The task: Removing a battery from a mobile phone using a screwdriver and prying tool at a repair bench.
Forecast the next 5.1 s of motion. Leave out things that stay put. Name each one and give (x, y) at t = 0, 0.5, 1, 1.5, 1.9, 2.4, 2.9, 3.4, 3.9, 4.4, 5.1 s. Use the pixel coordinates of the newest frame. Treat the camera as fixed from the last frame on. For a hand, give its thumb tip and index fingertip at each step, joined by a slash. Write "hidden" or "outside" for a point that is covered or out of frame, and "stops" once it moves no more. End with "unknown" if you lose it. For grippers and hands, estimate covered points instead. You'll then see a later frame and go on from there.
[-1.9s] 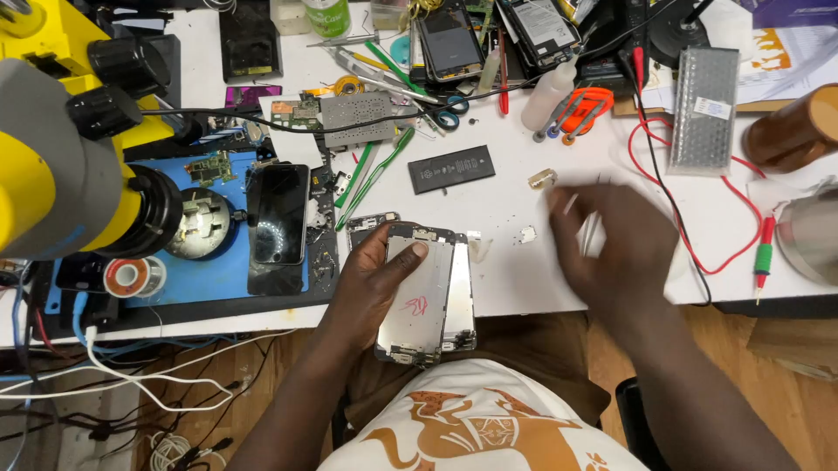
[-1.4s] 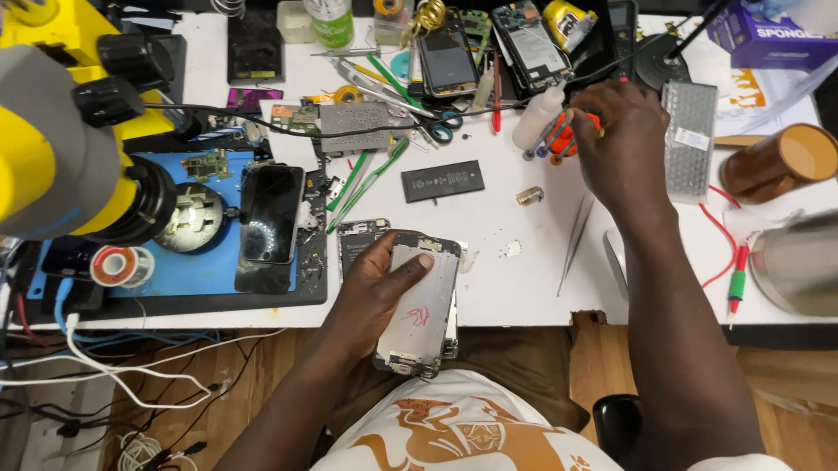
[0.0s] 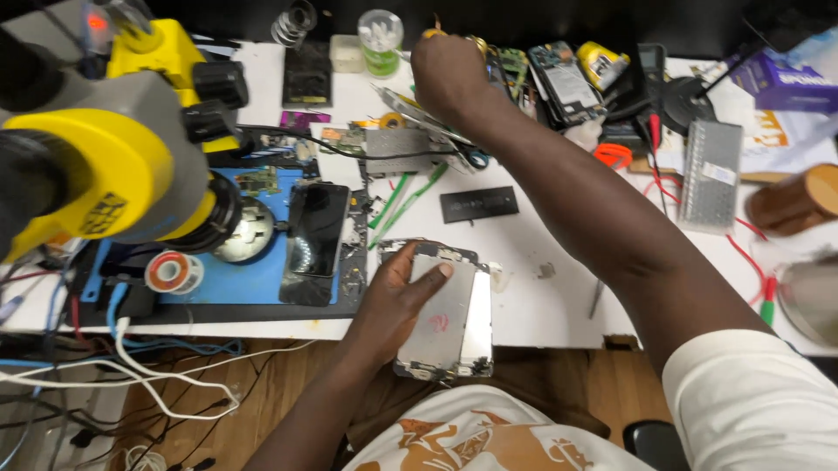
phone screen assembly with red-marked metal back: (439, 314) (453, 305) (470, 306) (487, 306) (488, 340) (504, 364) (501, 367) (501, 370) (503, 370) (468, 335) (485, 348)
precision screwdriver with blue cap: hidden (682, 176) (663, 194) (623, 287) (587, 305) (575, 319) (561, 305) (553, 311) (569, 314) (566, 289) (590, 292)
left hand: (447, 267)/(415, 236) (465, 259)/(469, 241) (481, 259)/(485, 242) (499, 254)/(455, 271) (499, 291)/(477, 309) (525, 310)/(524, 320) (522, 309)/(493, 335) (528, 310)/(488, 335) (520, 316)/(515, 335) (479, 280)/(476, 294) (509, 305)/(505, 299)
right hand: (434, 74)/(428, 70) (658, 180)/(656, 183) (633, 198)/(658, 174) (611, 315)/(613, 266) (575, 298)/(600, 302) (562, 315)/(582, 296) (529, 306)/(551, 299) (534, 318)/(561, 298) (547, 321)/(572, 292) (551, 308)/(565, 275) (560, 303)/(625, 245)

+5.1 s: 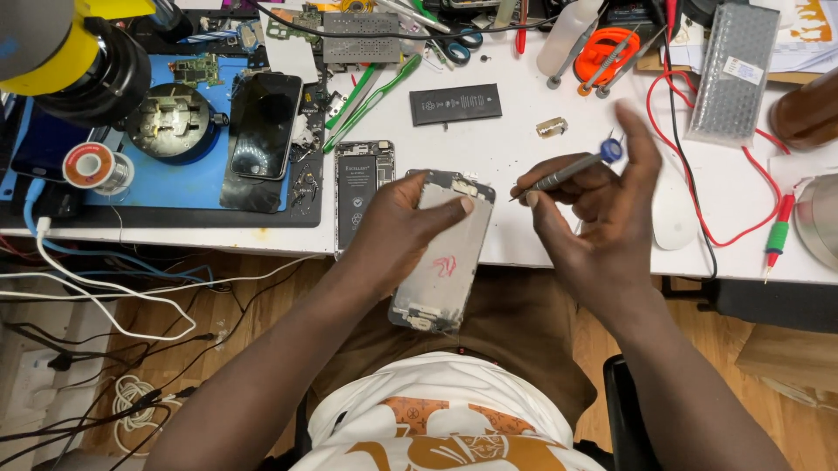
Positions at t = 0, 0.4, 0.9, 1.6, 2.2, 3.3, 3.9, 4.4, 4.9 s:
phone screen assembly with red-marked metal back: (443, 253) (455, 267) (460, 274) (453, 270) (426, 238) (457, 268) (457, 263) (457, 267) (457, 273)
precision screwdriver with blue cap: (566, 173) (545, 189) (534, 214) (538, 198) (534, 182) (504, 233) (544, 211) (551, 193) (502, 231)
small metal home button bracket: hidden hidden hidden hidden hidden (477, 208) (506, 213) (528, 217) hidden
left hand: (472, 201)/(469, 197) (486, 215)/(492, 209) (490, 220)/(479, 233) (474, 203)/(454, 229) (436, 173)/(389, 197) (481, 215)/(482, 201) (468, 210)/(477, 199) (471, 210)/(482, 203) (478, 219)/(480, 221)
right hand: (532, 197)/(614, 109) (514, 209)/(578, 147) (520, 220)/(528, 208) (510, 216)/(556, 141) (520, 199)/(522, 189) (491, 210)/(489, 211) (553, 222)/(546, 213) (545, 195)/(535, 184) (507, 213)/(497, 209)

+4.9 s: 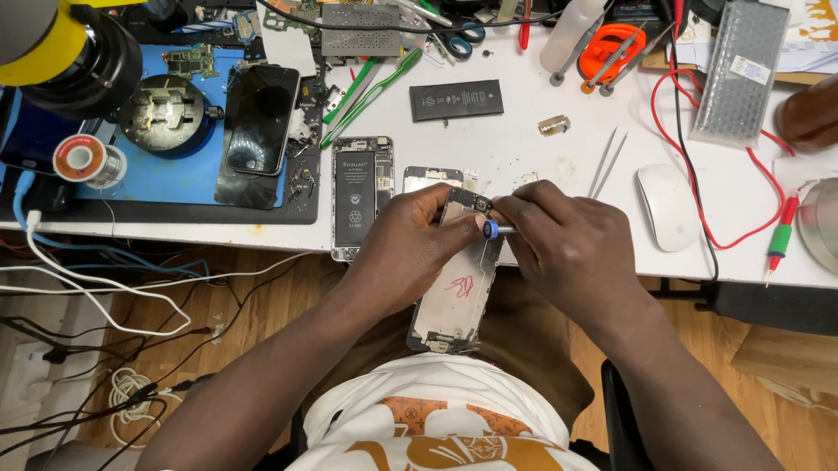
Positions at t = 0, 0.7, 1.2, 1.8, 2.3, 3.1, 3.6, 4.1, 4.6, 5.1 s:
phone screen assembly with red-marked metal back: (457, 272) (451, 273) (464, 270) (467, 260) (485, 234) (478, 254) (472, 258) (463, 250) (480, 267) (484, 273)
precision screwdriver with blue cap: (504, 230) (504, 236) (516, 216) (524, 216) (535, 226) (544, 203) (552, 186) (574, 171) (517, 211) (547, 191)
left hand: (480, 217)/(481, 219) (472, 215)/(478, 222) (470, 215)/(465, 204) (485, 217)/(473, 204) (499, 235)/(497, 215) (488, 222)/(481, 205) (477, 202)/(475, 189) (467, 188)/(467, 176) (493, 219)/(500, 207) (496, 203)/(500, 200)
right hand: (510, 212)/(499, 208) (504, 210)/(497, 209) (508, 209)/(486, 197) (506, 203)/(500, 196) (505, 218)/(509, 208) (512, 207)/(511, 210) (523, 195)/(515, 203) (553, 175)/(547, 187) (504, 214)/(512, 221) (527, 195)/(523, 187)

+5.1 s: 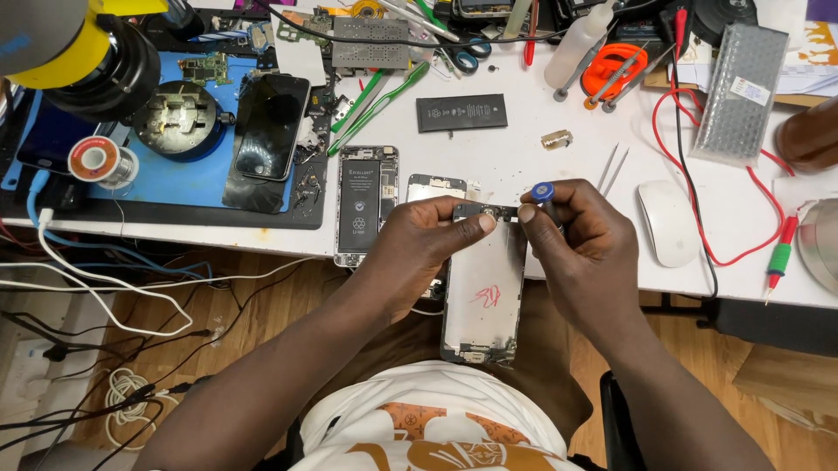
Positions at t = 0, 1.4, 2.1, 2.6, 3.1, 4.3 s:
phone screen assembly with red-marked metal back: (484, 284) (432, 258) (452, 287) (459, 299) (456, 295) (454, 292)
precision screwdriver with blue cap: (547, 205) (560, 196) (547, 219) (531, 232) (529, 227) (524, 234)
small metal home button bracket: hidden (530, 227) (513, 219) (486, 235) (490, 234) (480, 226)
left hand: (498, 216)/(502, 212) (444, 190)/(458, 186) (479, 223)/(496, 222) (484, 237)/(501, 237) (477, 224)/(491, 229) (461, 220)/(483, 227)
right hand: (528, 208)/(524, 201) (544, 195)/(540, 194) (521, 221)/(514, 222) (507, 238)/(502, 240) (509, 233)/(502, 231) (500, 227)/(494, 224)

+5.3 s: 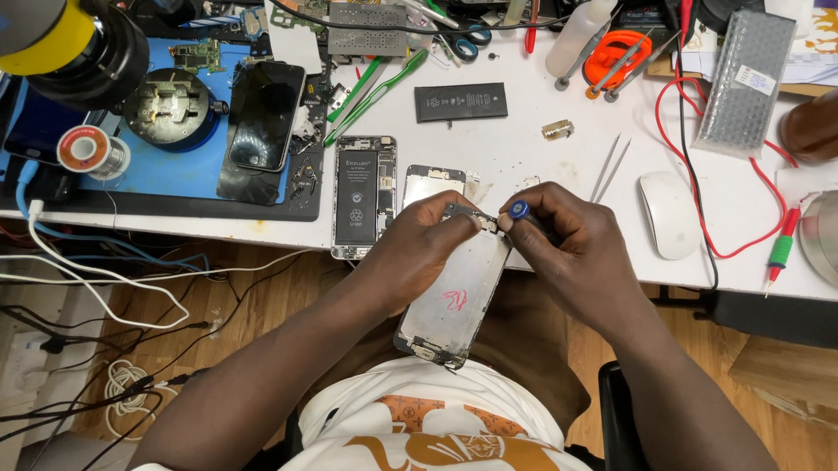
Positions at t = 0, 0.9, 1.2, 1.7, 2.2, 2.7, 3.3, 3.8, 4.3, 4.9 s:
phone screen assembly with red-marked metal back: (453, 288) (453, 288) (450, 284) (436, 260) (438, 265) (443, 271) (449, 292) stops
precision screwdriver with blue cap: (532, 218) (525, 222) (523, 219) (559, 182) (541, 185) (553, 184) (570, 184) (567, 182) (577, 186) (556, 214)
left hand: (474, 217)/(480, 226) (472, 225)/(477, 236) (465, 218)/(473, 226) (442, 199)/(453, 191) (450, 209)/(460, 203) (464, 217)/(482, 200) (488, 233)/(511, 208) (486, 230)/(507, 212) (487, 225)/(505, 208) (476, 221)/(494, 224)
right hand: (513, 215)/(504, 216) (503, 227)/(497, 217) (505, 223)/(501, 215) (551, 175)/(543, 162) (536, 173)/(558, 128) (550, 168)/(577, 124) (571, 170)/(610, 126) (566, 169)/(606, 126) (573, 175)/(626, 130) (538, 215)/(589, 170)

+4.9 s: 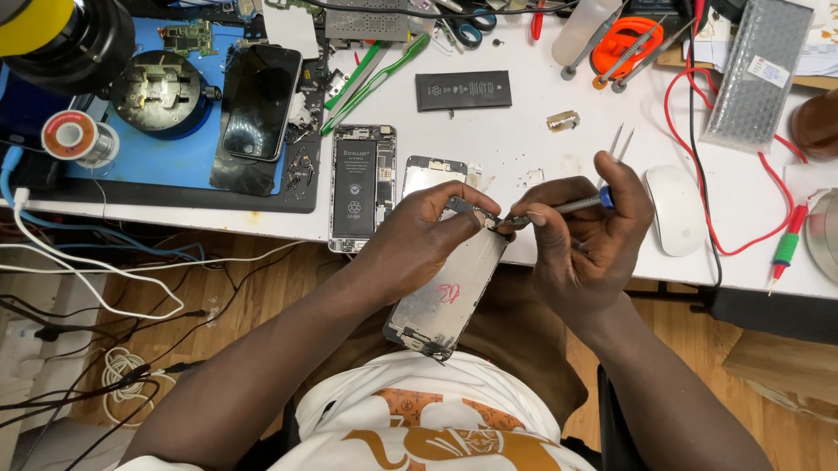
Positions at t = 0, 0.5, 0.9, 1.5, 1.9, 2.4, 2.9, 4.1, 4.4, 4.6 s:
phone screen assembly with red-marked metal back: (448, 283) (448, 282) (446, 281) (446, 278) (445, 280) (447, 276) (421, 251) (448, 274) stops
precision screwdriver with blue cap: (560, 209) (552, 209) (529, 216) (512, 222) (513, 223) (520, 214) (537, 175) (562, 179) stops
left hand: (477, 215)/(494, 218) (478, 216)/(494, 219) (478, 215)/(495, 218) (472, 214)/(487, 211) (477, 217)/(484, 219) (471, 210)/(481, 203) (428, 196)/(442, 178) (491, 224)/(509, 213) stops
right hand: (541, 211)/(597, 164) (533, 212)/(586, 166) (511, 226)/(551, 176) (493, 227)/(510, 197) (479, 231)/(516, 210) (502, 221)/(501, 206) (514, 191)/(554, 116) (524, 190)/(609, 114) stops

